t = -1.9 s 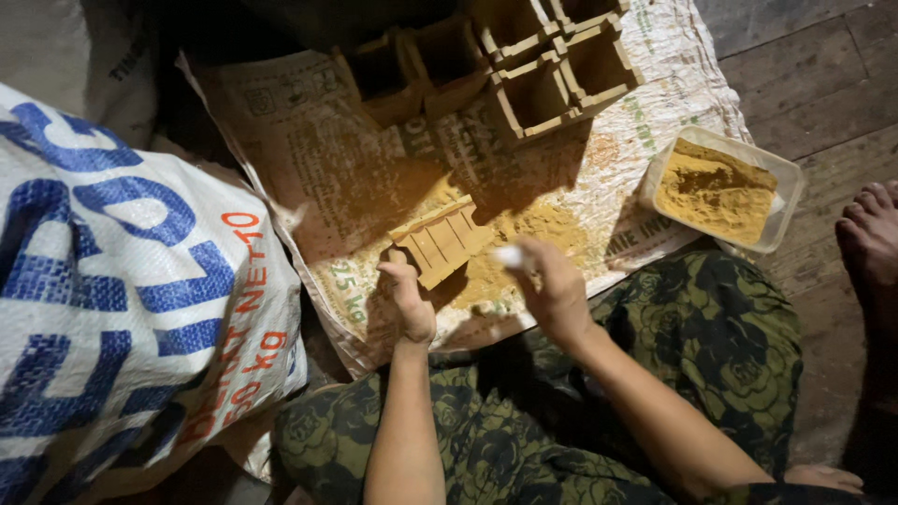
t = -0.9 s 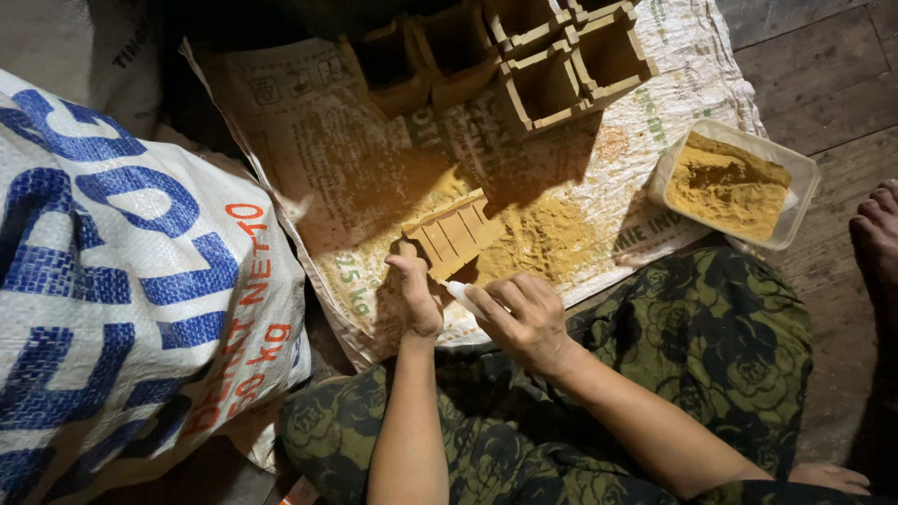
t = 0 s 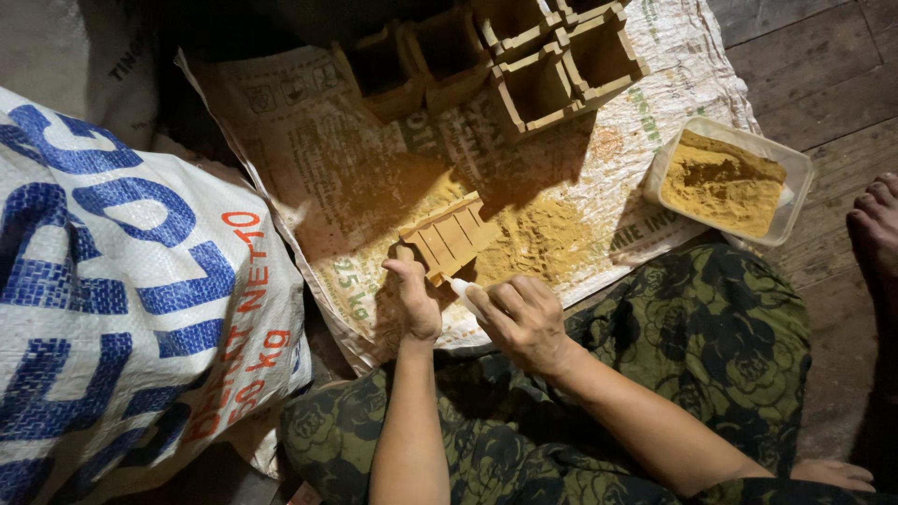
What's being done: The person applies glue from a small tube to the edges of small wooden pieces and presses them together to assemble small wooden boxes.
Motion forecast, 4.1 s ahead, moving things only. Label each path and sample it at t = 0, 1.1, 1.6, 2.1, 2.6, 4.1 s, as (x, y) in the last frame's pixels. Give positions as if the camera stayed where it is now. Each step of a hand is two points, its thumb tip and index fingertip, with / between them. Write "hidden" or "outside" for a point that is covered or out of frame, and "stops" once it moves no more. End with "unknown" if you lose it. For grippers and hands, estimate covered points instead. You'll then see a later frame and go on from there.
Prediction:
small wooden box: (448, 238) (443, 239) (441, 239) (442, 240) (401, 220) (438, 238)
small white glue bottle: (469, 293) (499, 276) (510, 269) (527, 256) (601, 197) (621, 202)
left hand: (392, 268)/(403, 240) (390, 270)/(399, 243) (389, 270)/(398, 242) (389, 269)/(397, 241) (416, 275)/(406, 236) (457, 270)/(452, 268)
right hand: (474, 296)/(466, 293) (501, 276)/(495, 273) (510, 270)/(507, 266) (527, 261)/(528, 255) (587, 203)/(603, 189) (572, 229)/(572, 218)

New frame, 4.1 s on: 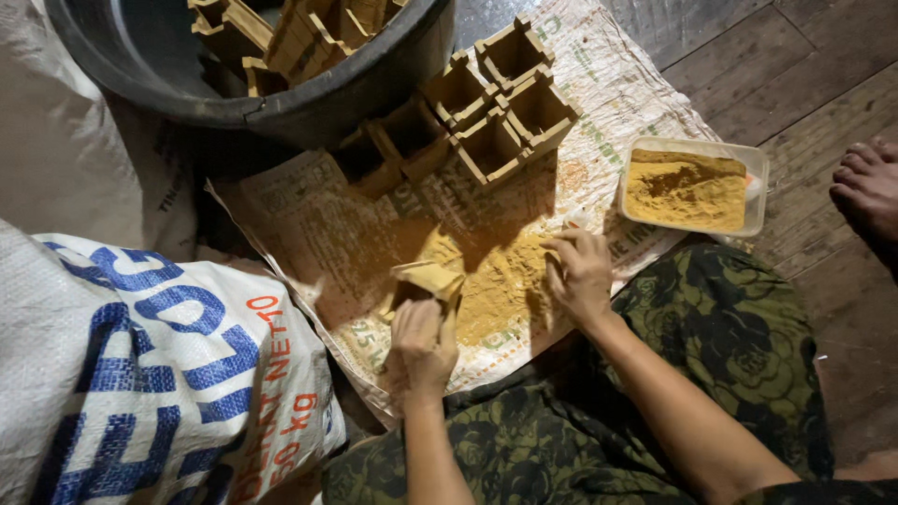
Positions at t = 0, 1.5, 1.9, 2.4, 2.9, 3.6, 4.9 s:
small wooden box: (425, 288) (461, 296) (460, 294) (457, 295) (466, 294) stops
left hand: (447, 312)/(442, 312) (484, 330)/(423, 268) (485, 326)/(412, 264) (486, 322)/(417, 264) (494, 322)/(434, 271) (482, 309)/(443, 278) (484, 307)/(427, 269)
right hand: (550, 257)/(547, 247) (478, 277)/(480, 271) (473, 272)/(473, 258) (523, 260)/(524, 260) (520, 251)/(524, 253) (465, 293)/(454, 294) (495, 286)/(477, 283)

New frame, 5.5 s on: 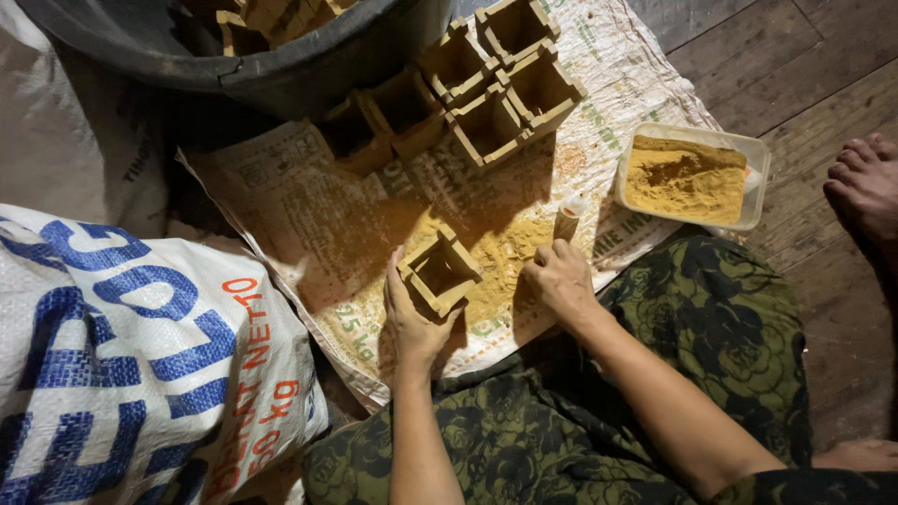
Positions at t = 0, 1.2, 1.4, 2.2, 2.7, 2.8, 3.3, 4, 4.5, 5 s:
left hand: (467, 308)/(397, 250) (458, 314)/(406, 246) stops
right hand: (529, 272)/(535, 274) (489, 280)/(494, 271) (490, 283)/(498, 270) (516, 279)/(514, 272) (495, 283)/(497, 279) (491, 287)/(493, 284) (487, 281)/(487, 270) (525, 268)/(527, 271) (471, 300)/(478, 304) (469, 315)/(464, 322)

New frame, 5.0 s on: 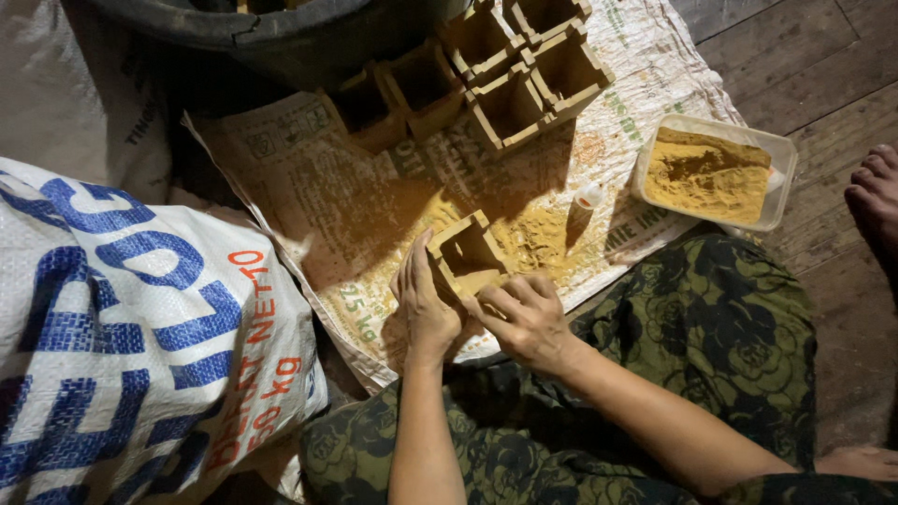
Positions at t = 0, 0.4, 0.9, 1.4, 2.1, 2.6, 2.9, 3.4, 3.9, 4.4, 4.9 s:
small white glue bottle: (584, 206) (584, 206) (584, 206) (584, 206) (584, 206) (584, 206) (584, 206) (584, 206) (595, 197) (553, 264) (538, 276)
right hand: (481, 304)/(475, 311) (480, 304)/(472, 306) (534, 267)/(525, 266) (534, 275)/(539, 275) (478, 288)/(482, 294) (482, 298)/(479, 305) (481, 302)/(469, 299) (548, 265)/(551, 261) (589, 206)/(596, 193) (552, 274)/(553, 256) (549, 278)/(541, 269)

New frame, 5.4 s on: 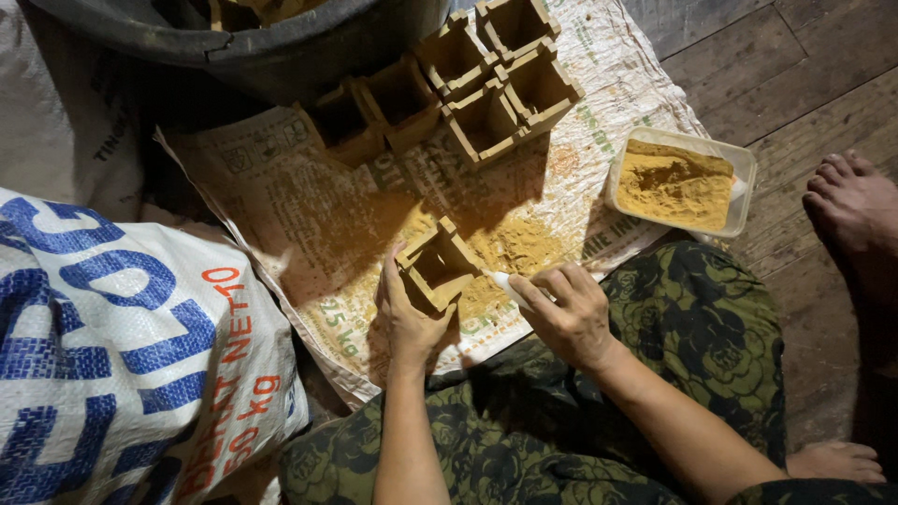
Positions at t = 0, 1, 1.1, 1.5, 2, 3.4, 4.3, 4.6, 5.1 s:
small wooden box: (439, 265) (438, 265) (442, 268) (451, 271) (451, 271) (454, 273) (456, 276) (455, 275) (437, 266)
small white glue bottle: (512, 288) (520, 284) (527, 280) (505, 257) (493, 260) (470, 285) (471, 290) (487, 281) (471, 315)
left hand: (455, 301)/(400, 244) (459, 297)/(401, 243) (459, 299)/(404, 244) (463, 296)/(412, 248) (462, 293)/(411, 249) (436, 291)/(424, 253) (427, 293)/(432, 255) (450, 291)/(421, 253) (461, 294)/(398, 246)
right hand: (521, 288)/(511, 283) (529, 286)/(520, 280) (534, 278)/(528, 271) (517, 257)/(505, 250) (506, 258)/(496, 256) (482, 280)/(468, 277) (484, 279)/(471, 279) (503, 273)/(489, 273) (491, 307)/(477, 309)

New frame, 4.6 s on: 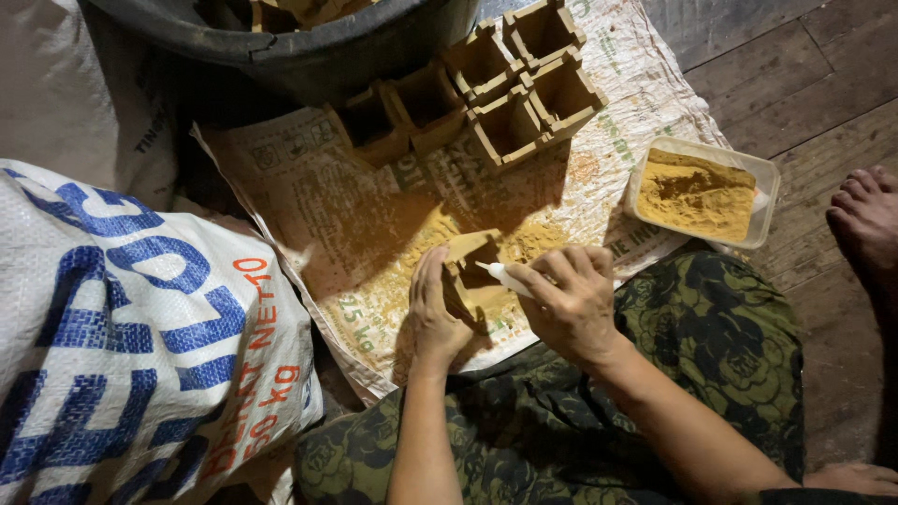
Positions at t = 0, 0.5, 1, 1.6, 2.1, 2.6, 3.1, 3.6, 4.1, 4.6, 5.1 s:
small wooden box: (474, 275) (457, 265) (458, 265) (452, 261) (424, 265) (417, 264) (446, 259) (447, 259) (445, 257) (434, 258) (396, 271)
small white glue bottle: (511, 279) (495, 311) (492, 313) (532, 270) (590, 231) (574, 227) (499, 290) (495, 293) (496, 291) (588, 228) (592, 214)
left hand: (469, 291)/(443, 252) (479, 295)/(420, 245) (474, 297)/(424, 242) (475, 297)/(414, 240) (378, 280)/(400, 261) (424, 274)/(403, 262) (446, 297)/(409, 252) (445, 296)/(410, 251) (442, 297)/(407, 251) (463, 287)/(390, 249) (363, 283)/(386, 272)
right hand: (524, 273)/(511, 273) (511, 307)/(498, 307) (507, 309)/(491, 307) (542, 276)/(547, 270) (584, 238)/(597, 220) (569, 240)/(576, 219) (511, 284)/(504, 276) (512, 285)/(503, 284) (513, 283)/(499, 283) (578, 241)/(594, 223) (583, 234)/(620, 201)

